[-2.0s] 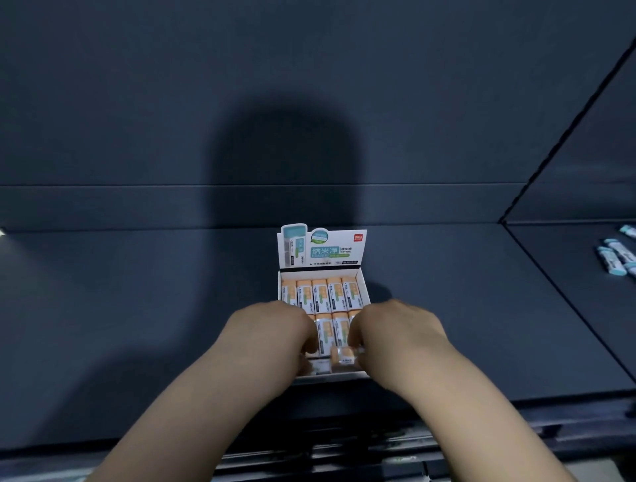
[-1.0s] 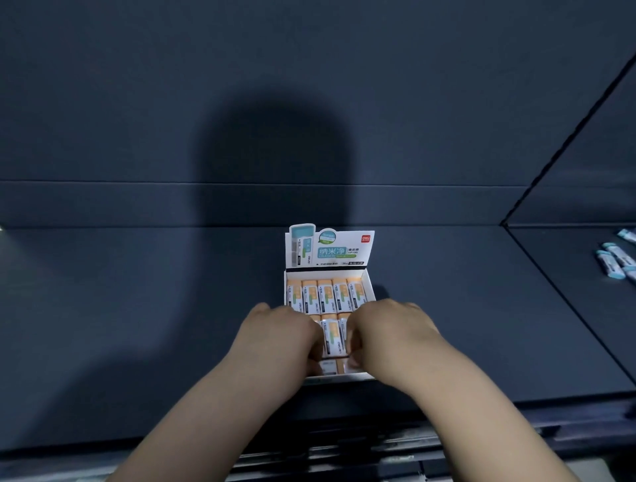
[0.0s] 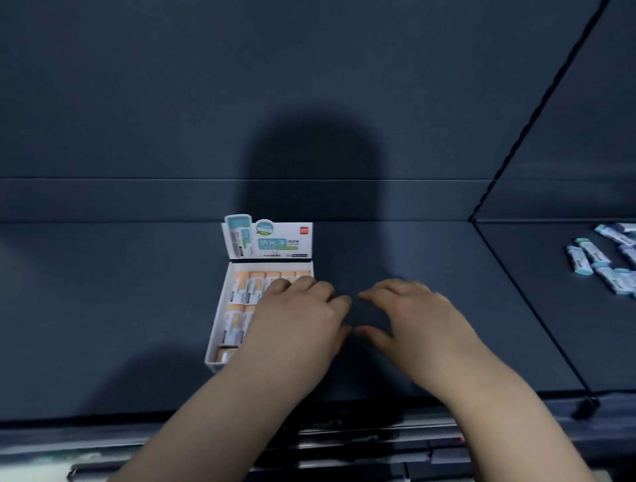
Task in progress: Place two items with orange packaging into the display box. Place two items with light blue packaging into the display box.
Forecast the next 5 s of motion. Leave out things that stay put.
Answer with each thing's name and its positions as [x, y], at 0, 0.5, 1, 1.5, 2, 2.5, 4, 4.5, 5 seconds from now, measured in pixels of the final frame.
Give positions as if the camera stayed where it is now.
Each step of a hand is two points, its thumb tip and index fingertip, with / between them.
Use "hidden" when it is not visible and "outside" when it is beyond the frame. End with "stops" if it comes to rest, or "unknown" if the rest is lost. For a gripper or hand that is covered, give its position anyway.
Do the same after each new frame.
light blue eraser: hidden outside outside outside outside outside [613, 316] [604, 318] [600, 311]
light blue eraser: [611, 279] [611, 279] [611, 279] [611, 279] [611, 279] [611, 279] [611, 279] [610, 276] outside
left hand: [342, 337]/[333, 319] [514, 319]/[498, 267] [497, 341]/[497, 303] [566, 347]/[569, 315] outside outside outside/[622, 281] [634, 328]/[601, 278] [629, 321]/[603, 278]
right hand: [347, 317]/[347, 276] [524, 321]/[503, 275] [574, 333]/[553, 291] outside/[616, 289] outside outside [627, 337]/[595, 283] [613, 286]/[594, 253] outside

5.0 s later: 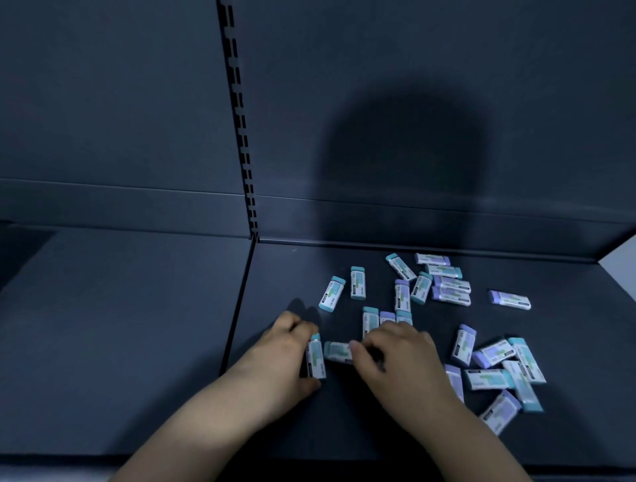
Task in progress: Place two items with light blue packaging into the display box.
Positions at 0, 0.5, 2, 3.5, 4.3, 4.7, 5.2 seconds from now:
light blue eraser: [316, 356] [314, 360] [52, 379] outside outside outside outside
light blue eraser: [341, 352] [336, 373] [68, 380] outside outside stops
left hand: [326, 372]/[328, 317] [326, 379]/[330, 316] [15, 413]/[60, 349] outside outside outside [29, 450]/[29, 404]
right hand: [350, 343]/[360, 364] [325, 401]/[327, 325] [30, 408]/[72, 332] outside outside outside [36, 397]/[72, 349]

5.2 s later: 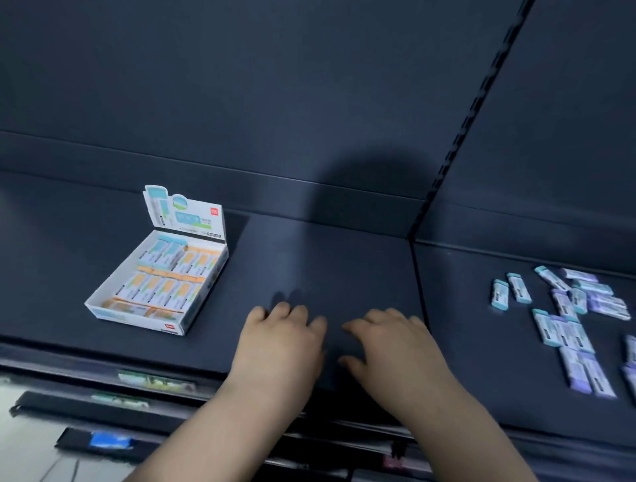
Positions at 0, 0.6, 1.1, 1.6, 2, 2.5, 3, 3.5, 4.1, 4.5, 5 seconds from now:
light blue eraser: [546, 327] [546, 327] [546, 327] [546, 327] [542, 323] [541, 324] [531, 324] [537, 330] [532, 329] [537, 331] [542, 332]
left hand: [311, 387]/[305, 351] [325, 398]/[325, 359] [474, 373]/[475, 329] [551, 347]/[560, 308] [546, 334]/[551, 299] [563, 328]/[555, 286] [555, 332]/[543, 285] [568, 349]/[547, 308] [560, 347]/[544, 295] [566, 342]/[546, 294] [571, 343]/[551, 295]
right hand: [331, 343]/[335, 311] [367, 367]/[376, 336] [489, 390]/[489, 351] [622, 358]/[605, 333] [601, 334]/[578, 323] [590, 339]/[573, 305] [599, 347]/[578, 340] [588, 339]/[573, 307] [583, 342]/[566, 304] [585, 347]/[571, 310] [591, 349]/[576, 304]

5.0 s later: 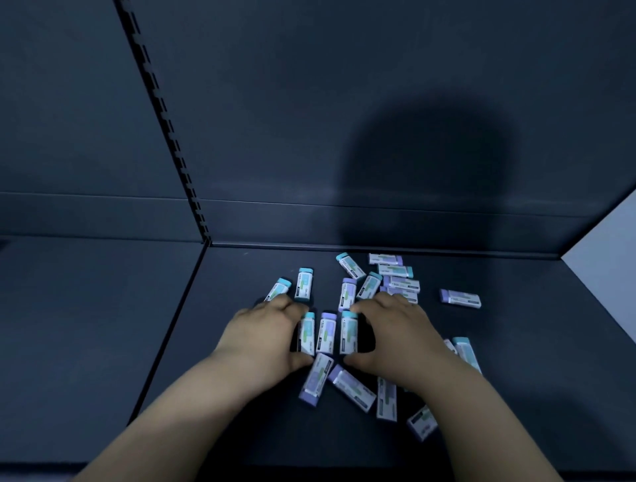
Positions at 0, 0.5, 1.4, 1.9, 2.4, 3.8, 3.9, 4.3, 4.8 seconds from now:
light blue eraser: [307, 334] [311, 331] outside outside outside outside outside outside outside
light blue eraser: [349, 333] [335, 330] outside outside outside outside outside outside outside
left hand: [321, 345]/[316, 291] [311, 378]/[303, 313] outside outside outside outside outside outside outside
right hand: [336, 350]/[342, 296] [326, 348]/[327, 287] outside/[15, 325] outside outside outside outside outside outside

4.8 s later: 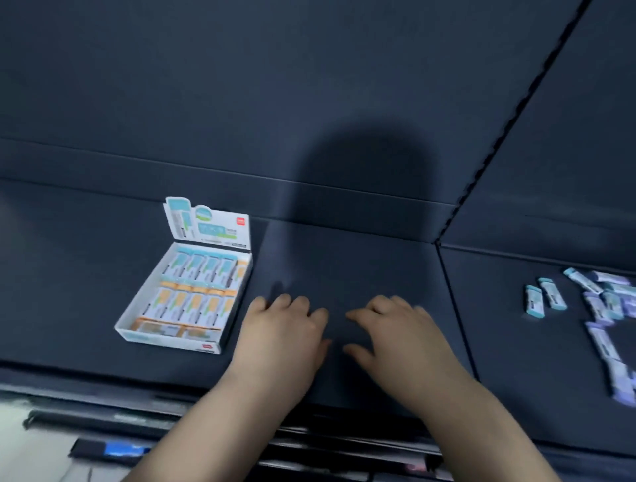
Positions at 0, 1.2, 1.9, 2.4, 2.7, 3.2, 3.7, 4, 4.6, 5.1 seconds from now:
light blue eraser: [535, 301] [535, 301] [535, 301] [534, 300] [539, 300] [538, 323] [537, 322] [543, 332] [470, 328] [340, 318]
light blue eraser: [553, 293] [553, 293] [553, 293] [564, 307] [578, 316] [583, 336] [581, 338] [579, 341] [502, 329] [364, 320]
left hand: [321, 366]/[309, 339] [517, 395]/[501, 357] [559, 309]/[536, 280] [546, 304]/[519, 296] [559, 309]/[529, 284] [541, 319]/[531, 300] [564, 342]/[533, 291] [562, 348]/[545, 301] [466, 365]/[462, 316] [330, 355]/[328, 296]
right hand: [335, 333]/[335, 294] [570, 388]/[567, 348] [571, 300]/[561, 268] [561, 316]/[550, 272] [575, 327]/[568, 276] [578, 347]/[568, 293] [581, 351]/[568, 300] [580, 356]/[565, 314] [501, 340]/[486, 295] [354, 335]/[353, 284]

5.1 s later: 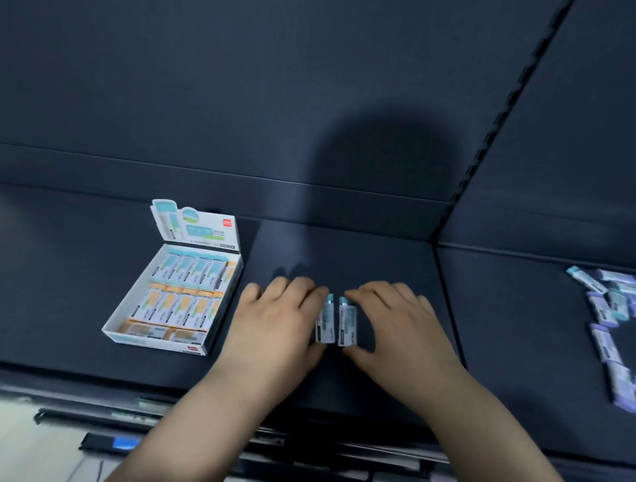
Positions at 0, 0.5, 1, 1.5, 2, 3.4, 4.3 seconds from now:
light blue eraser: [325, 319] [275, 305] [147, 283] [116, 283] [109, 288] hidden [168, 307]
light blue eraser: [347, 322] [294, 308] [218, 267] [226, 275] stops
left hand: [314, 356]/[313, 297] [269, 346]/[268, 286] [142, 338]/[160, 278] [147, 298]/[166, 254] [147, 301]/[168, 265] [171, 307]/[170, 285] [412, 345]/[398, 308]
right hand: [335, 337]/[336, 285] [290, 335]/[289, 285] [197, 279]/[217, 228] [215, 276]/[219, 241] [209, 274]/[216, 246] [184, 287]/[207, 250] [436, 351]/[435, 310]

